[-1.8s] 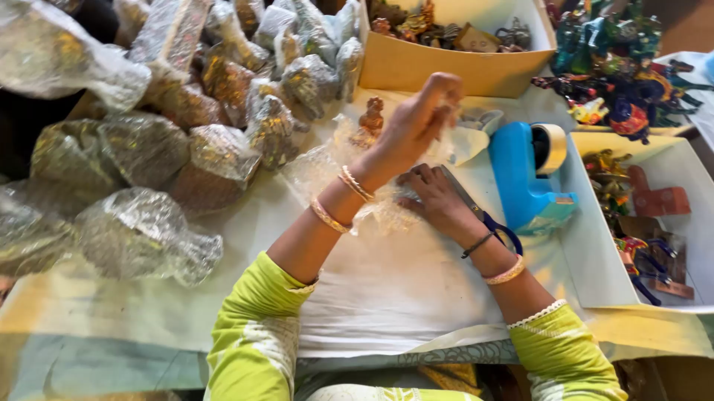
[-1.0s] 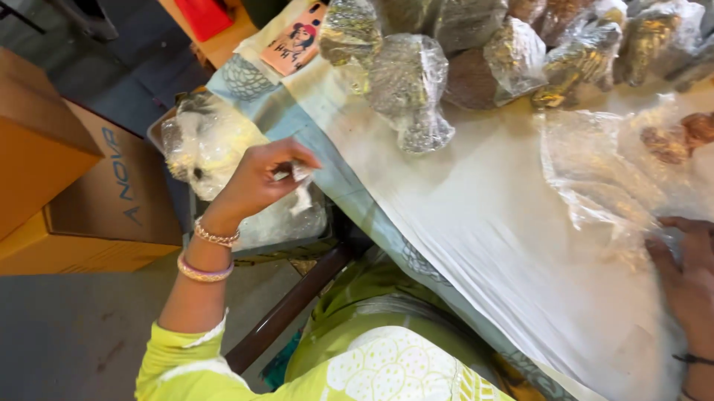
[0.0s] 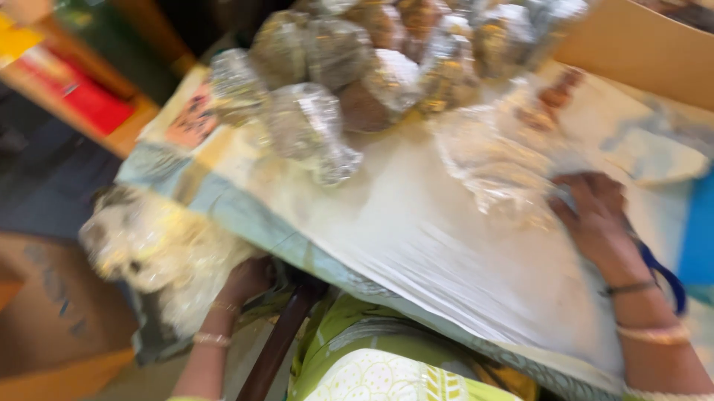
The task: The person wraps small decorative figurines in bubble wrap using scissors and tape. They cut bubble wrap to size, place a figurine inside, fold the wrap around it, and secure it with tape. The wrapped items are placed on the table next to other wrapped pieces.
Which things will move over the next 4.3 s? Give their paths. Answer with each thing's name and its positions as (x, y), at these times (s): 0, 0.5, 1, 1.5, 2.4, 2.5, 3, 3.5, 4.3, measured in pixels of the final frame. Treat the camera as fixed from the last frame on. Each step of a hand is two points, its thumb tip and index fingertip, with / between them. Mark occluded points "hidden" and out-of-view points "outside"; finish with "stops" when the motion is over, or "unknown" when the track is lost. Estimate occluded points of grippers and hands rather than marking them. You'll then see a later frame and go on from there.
clear bubble wrap sheet: (502, 150) (516, 168) (561, 160) (542, 155) (508, 175) (508, 175) (508, 175) (496, 183) (487, 183)
blue-handled scissors: (653, 265) (653, 265) (653, 265) (653, 265) (628, 280) (634, 285) (562, 295) (529, 260) (530, 260)
left hand: (270, 269)/(271, 267) (283, 286)/(285, 273) (542, 192)/(557, 193) (552, 228)/(571, 210) (451, 240)/(469, 227) (453, 238)/(469, 225) (461, 252)/(468, 214) (459, 253)/(472, 226) (451, 251)/(467, 230)
right hand: (553, 206)/(555, 185) (565, 205)/(579, 199) (600, 233)/(601, 228) (633, 254)/(655, 246) (610, 312)/(642, 276) (620, 326)/(649, 290) (581, 329)/(560, 298) (555, 286)/(519, 275) (544, 292)/(521, 276)

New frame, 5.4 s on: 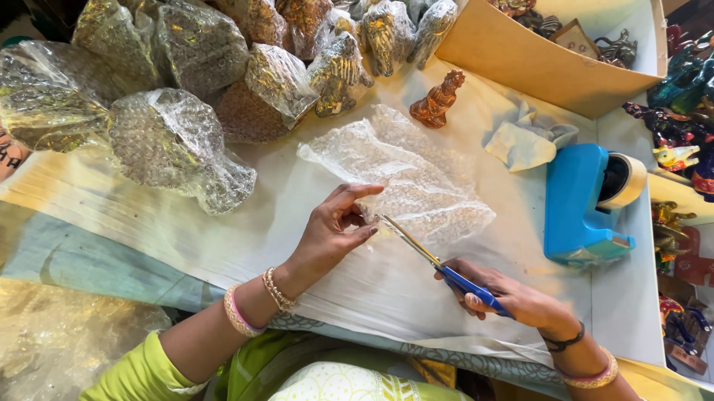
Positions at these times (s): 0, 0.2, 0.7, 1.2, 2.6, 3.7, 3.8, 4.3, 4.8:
clear bubble wrap sheet: (402, 180) (396, 180) (401, 184) (402, 187) (402, 193) stops
blue-handled scissors: (446, 271) (444, 274) (441, 272) (441, 277) (439, 281) (441, 281) (442, 281) (442, 280) (445, 289)
left hand: (378, 231)/(385, 191) (378, 232)/(385, 184) (380, 238)/(389, 183) (384, 242)/(391, 181) (383, 246)/(391, 181) (378, 241)/(390, 181) (381, 238)/(390, 182) (380, 245)/(394, 180) (369, 235)/(377, 165)
right hand: (461, 303)/(437, 281) (456, 302)/(439, 285) (456, 298)/(435, 283) (451, 303)/(433, 285) (448, 309)/(435, 292) (445, 309)/(438, 291) (449, 309)/(437, 291) (454, 312)/(435, 290) (454, 318)/(440, 299)

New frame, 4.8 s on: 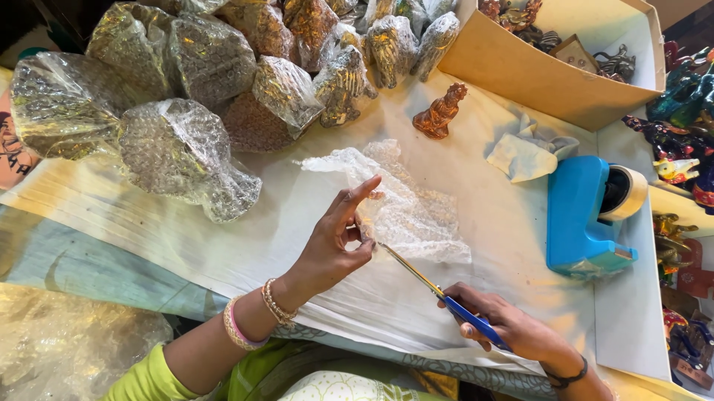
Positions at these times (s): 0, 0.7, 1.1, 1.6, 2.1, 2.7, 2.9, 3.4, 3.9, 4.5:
clear bubble wrap sheet: (404, 207) (403, 205) (406, 207) (404, 208) (408, 209) (408, 212) (407, 213) (406, 212) (393, 218) (374, 215)
blue-handled scissors: (446, 300) (449, 299) (447, 302) (450, 305) (438, 293) (438, 289) (443, 294) (447, 290) (513, 244) (517, 265)
thin clear wrap strip: hidden hidden hidden hidden hidden hidden hidden hidden (340, 234) (161, 306)
left hand: (372, 245)/(380, 177) (369, 245)/(378, 176) (375, 251)/(385, 182) (378, 251)/(383, 180) (382, 261)/(395, 191) (388, 267)/(394, 191) (388, 264)/(388, 184) (383, 266)/(387, 184) (347, 247)/(351, 192) (150, 311)/(142, 313)
right hand: (455, 329)/(441, 310) (457, 327)/(443, 311) (459, 328)/(439, 311) (466, 331)/(443, 317) (450, 319)/(433, 305) (446, 318)/(434, 298) (453, 323)/(436, 298) (451, 323)/(443, 296) (513, 269)/(530, 243) (425, 253)/(421, 229)

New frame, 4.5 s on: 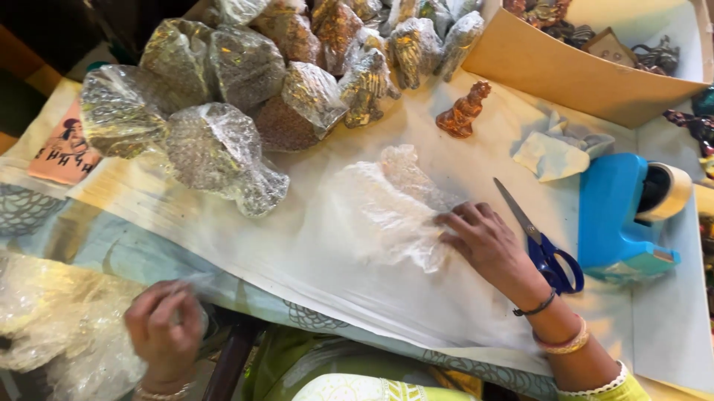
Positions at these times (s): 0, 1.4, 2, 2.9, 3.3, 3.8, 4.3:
clear bubble wrap sheet: (393, 209) (410, 216) (426, 213) (447, 201) (434, 210) (476, 208) (463, 183)
left hand: (186, 291)/(179, 291) (175, 325)/(189, 308) (173, 314)/(171, 310) (194, 338)/(204, 319) (184, 337)/(176, 320) (436, 234)/(439, 224) (442, 147)/(442, 117)
right hand: (441, 245)/(437, 222) (530, 202)/(528, 183) (493, 199)/(495, 180) (504, 178)/(507, 169) (498, 192)/(507, 175) (535, 167)/(540, 155) (518, 147)/(537, 139)

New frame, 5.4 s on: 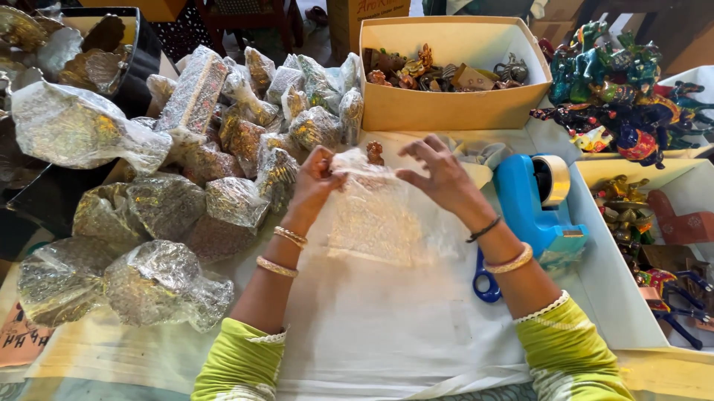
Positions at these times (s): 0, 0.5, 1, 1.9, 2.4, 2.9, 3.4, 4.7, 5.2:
clear bubble wrap sheet: (377, 212) (398, 221) (398, 220) (379, 213) (359, 233) (358, 228) (379, 204) (362, 193) (364, 190)
small copper-brown figurine: (375, 158) (375, 158) (375, 158) (375, 161) (375, 163) (396, 161) (423, 137) (365, 195) (373, 195)
left hand: (347, 173)/(337, 164) (366, 195)/(359, 194) (362, 205)/(356, 201) (331, 164)/(327, 157) (324, 169)/(313, 168) (313, 168)/(301, 150) (352, 195)/(332, 151) (336, 199)/(335, 157) (337, 201)/(340, 159)
right hand: (396, 175)/(401, 152) (392, 154)/(401, 147) (404, 148)/(406, 147) (408, 141)/(400, 144) (379, 182)/(380, 159) (404, 167)/(406, 156) (428, 132)/(423, 133) (375, 202)/(371, 189) (388, 208)/(384, 187)

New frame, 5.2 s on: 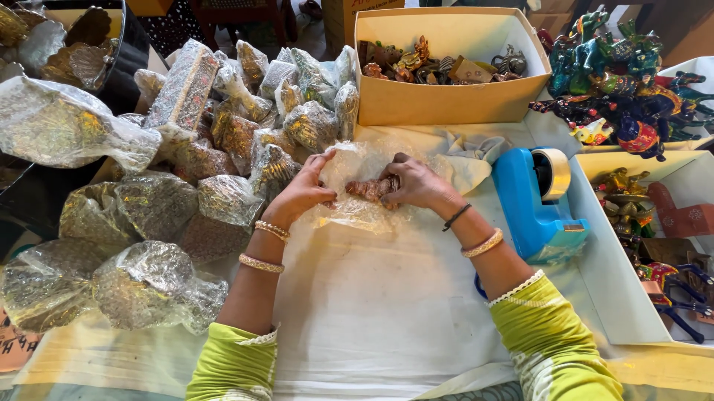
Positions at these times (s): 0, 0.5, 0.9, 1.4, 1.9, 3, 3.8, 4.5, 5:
clear bubble wrap sheet: (363, 184) (359, 184) (377, 183) (374, 173) (370, 166) (383, 174) (400, 186) (402, 188) (402, 179)
small copper-brown figurine: (373, 188) (375, 181) (380, 189) (377, 187) (377, 187) (386, 180) (399, 191) stops
left hand: (336, 195)/(338, 152) (335, 186)/(336, 151) (357, 162)/(352, 142) (343, 159)/(345, 148) (350, 171)/(320, 135) (394, 196)/(392, 172) (387, 184)/(394, 166) (391, 187)/(406, 165) (386, 187)/(404, 165)
right hand: (387, 201)/(383, 180) (385, 193)/(385, 168) (379, 173)/(386, 159) (390, 174)/(402, 161) (391, 170)/(399, 146) (394, 153)/(395, 165) (409, 174)/(411, 161) (407, 175)/(406, 158) (388, 151)/(392, 133)

